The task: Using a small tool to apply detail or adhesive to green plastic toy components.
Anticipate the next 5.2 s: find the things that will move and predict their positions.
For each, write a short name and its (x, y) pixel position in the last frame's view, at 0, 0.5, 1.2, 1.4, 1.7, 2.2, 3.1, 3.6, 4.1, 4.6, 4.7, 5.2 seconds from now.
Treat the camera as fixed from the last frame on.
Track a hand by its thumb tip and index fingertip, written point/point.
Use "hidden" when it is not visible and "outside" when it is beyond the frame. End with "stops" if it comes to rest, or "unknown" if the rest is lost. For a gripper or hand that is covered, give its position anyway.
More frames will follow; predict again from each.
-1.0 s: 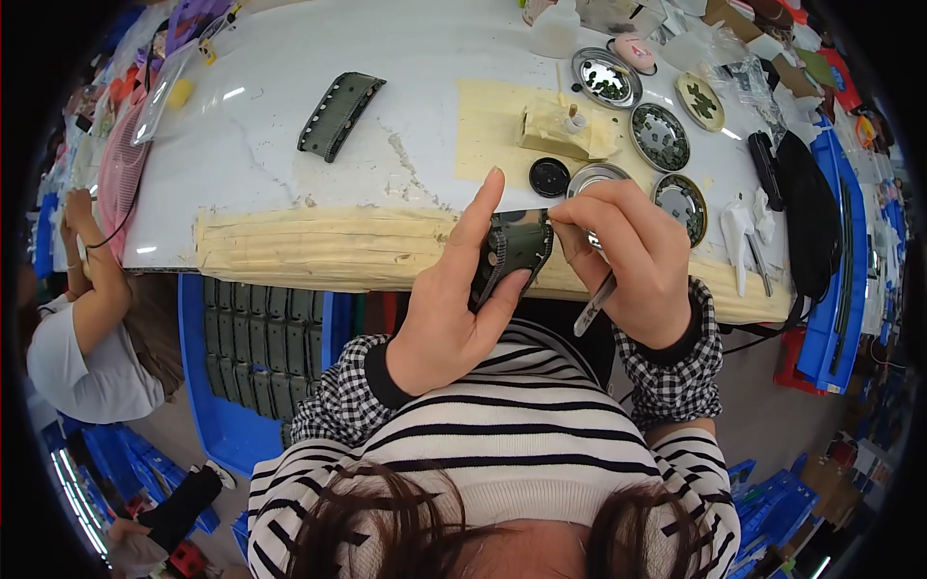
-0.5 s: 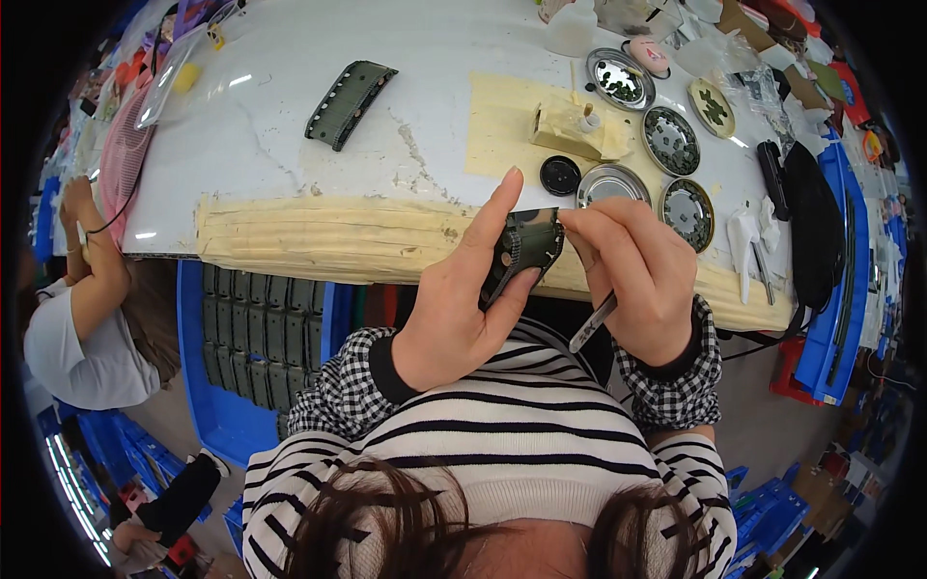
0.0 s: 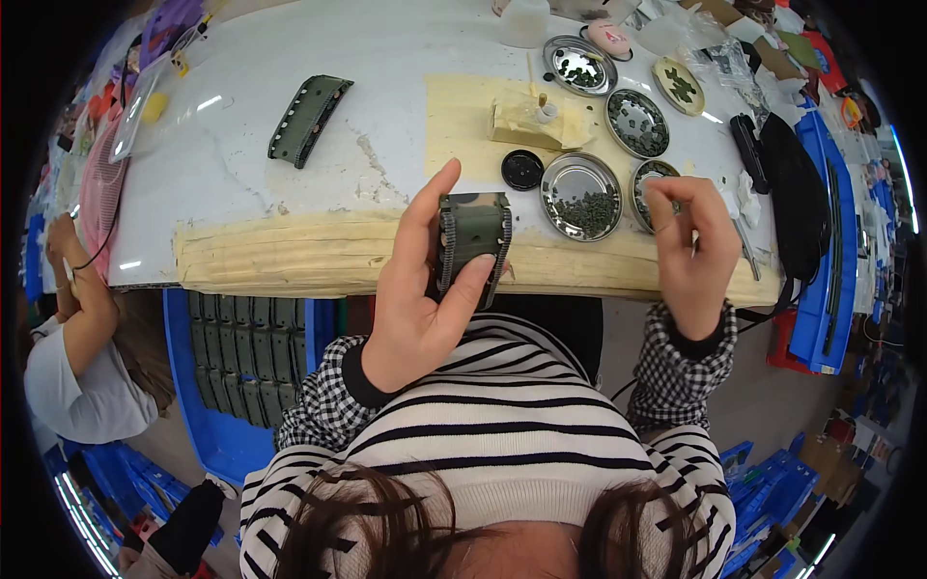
green camouflage toy tank hull: (474, 246) (483, 265) (473, 259) (460, 253) (471, 256) (478, 254) (489, 259) (492, 258) (492, 251) (468, 257) (463, 263) (475, 276)
metal tweezers: (691, 240) (678, 205) (549, 338) (549, 352) (586, 324) (574, 332) (556, 323) (545, 319) (575, 298) (589, 137) (688, 179) (669, 208)
small needle-tip glue applicator: (543, 101) (543, 101) (543, 101) (543, 101) (543, 101) (543, 101) (543, 101) (543, 101) (543, 101) (547, 99) (546, 108) (543, 174)
left hand: (480, 262)/(450, 167) (500, 271)/(514, 228) (475, 248)/(485, 264) (476, 249)/(481, 266) (482, 253)/(494, 274) (480, 256)/(486, 265) (489, 273)/(488, 180) (489, 276)/(489, 182) (496, 263)/(486, 175) (447, 216)/(484, 169) (441, 216)/(489, 175) (454, 228)/(506, 190)
right hand: (652, 202)/(658, 189) (678, 202)/(675, 185) (511, 280)/(510, 252) (524, 282)/(509, 250) (508, 277)/(508, 250) (513, 276)/(516, 254) (520, 239)/(516, 214) (525, 232)/(515, 208) (521, 239)/(518, 202) (571, 109)/(562, 87) (623, 97)/(624, 81) (582, 157)/(554, 148)

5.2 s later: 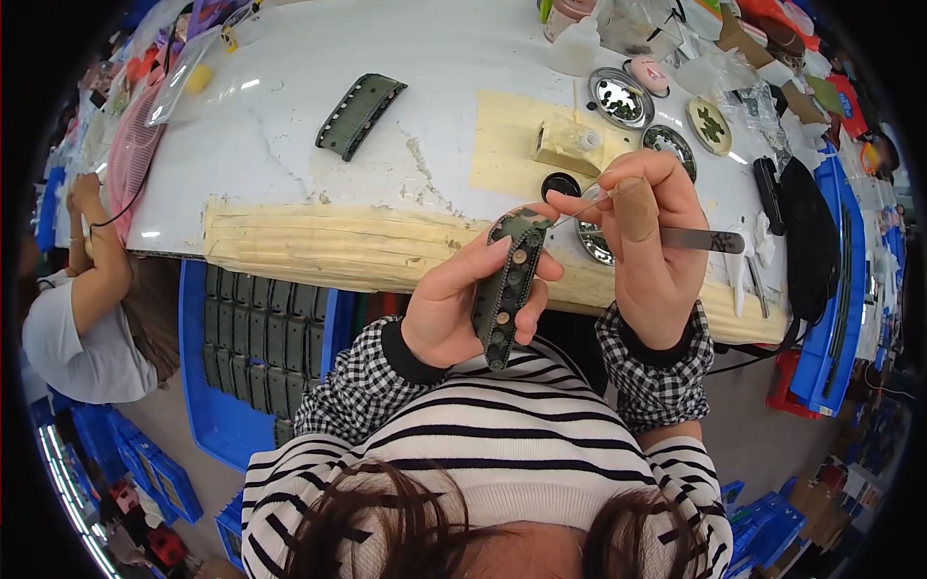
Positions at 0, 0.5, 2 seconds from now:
green camouflage toy tank hull: (508, 285) (508, 277) (513, 246)
metal tweezers: (695, 239) (715, 213) (665, 177)
small needle-tip glue applicator: (588, 197) (630, 160) hidden
left hand: (496, 238)/(545, 208) (489, 227)/(536, 194) (500, 259)/(523, 198)
right hand: (625, 186)/(599, 175) (653, 146)/(636, 143) (635, 124)/(635, 119)

